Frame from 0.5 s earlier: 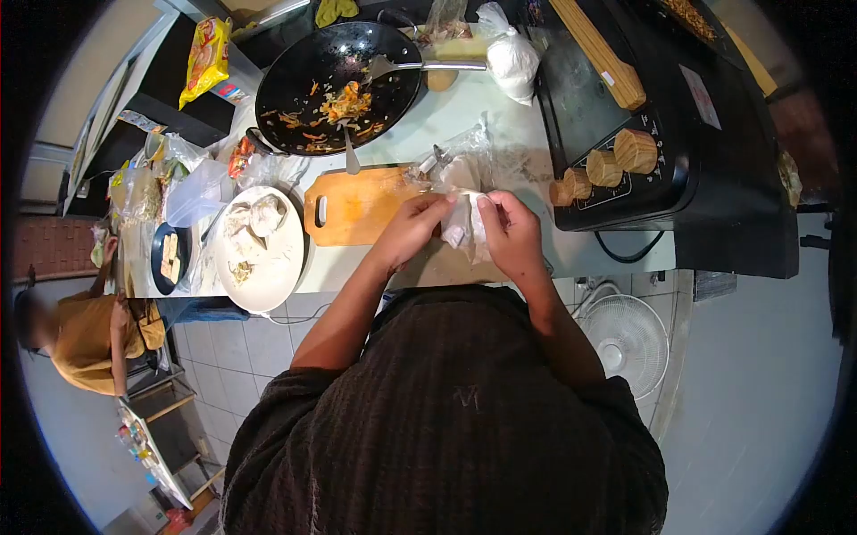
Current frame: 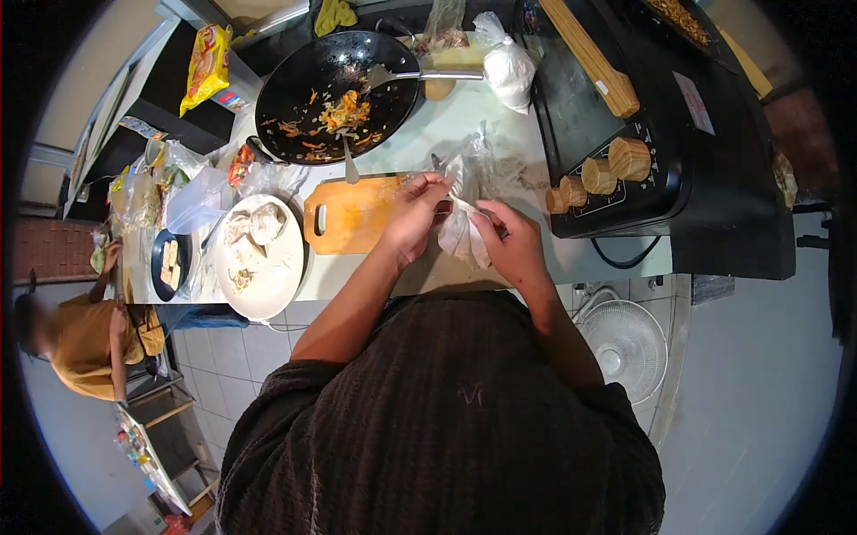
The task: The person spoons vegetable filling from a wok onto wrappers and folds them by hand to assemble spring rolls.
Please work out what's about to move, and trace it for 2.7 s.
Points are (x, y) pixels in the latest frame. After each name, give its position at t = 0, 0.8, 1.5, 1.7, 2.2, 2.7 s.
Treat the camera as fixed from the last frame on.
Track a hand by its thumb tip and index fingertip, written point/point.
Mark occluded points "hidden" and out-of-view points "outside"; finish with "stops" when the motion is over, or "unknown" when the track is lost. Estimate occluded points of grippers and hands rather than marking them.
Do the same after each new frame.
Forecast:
single thin spring roll wrapper: hidden hidden (457, 203) (455, 204) (417, 205) (338, 191)
stack of white spring roll wrappers: (463, 227) (476, 210) (491, 204) (495, 201) (490, 217) (498, 208)
left hand: (448, 179)/(450, 181) (472, 201)/(472, 178) (445, 196)/(448, 183) (437, 194)/(440, 180) (387, 184)/(390, 168) (315, 179)/(316, 155)
right hand: (478, 217)/(483, 212) (485, 197)/(486, 196) (513, 187)/(504, 193) (520, 186)/(511, 190) (534, 198)/(530, 201) (529, 181)/(526, 180)

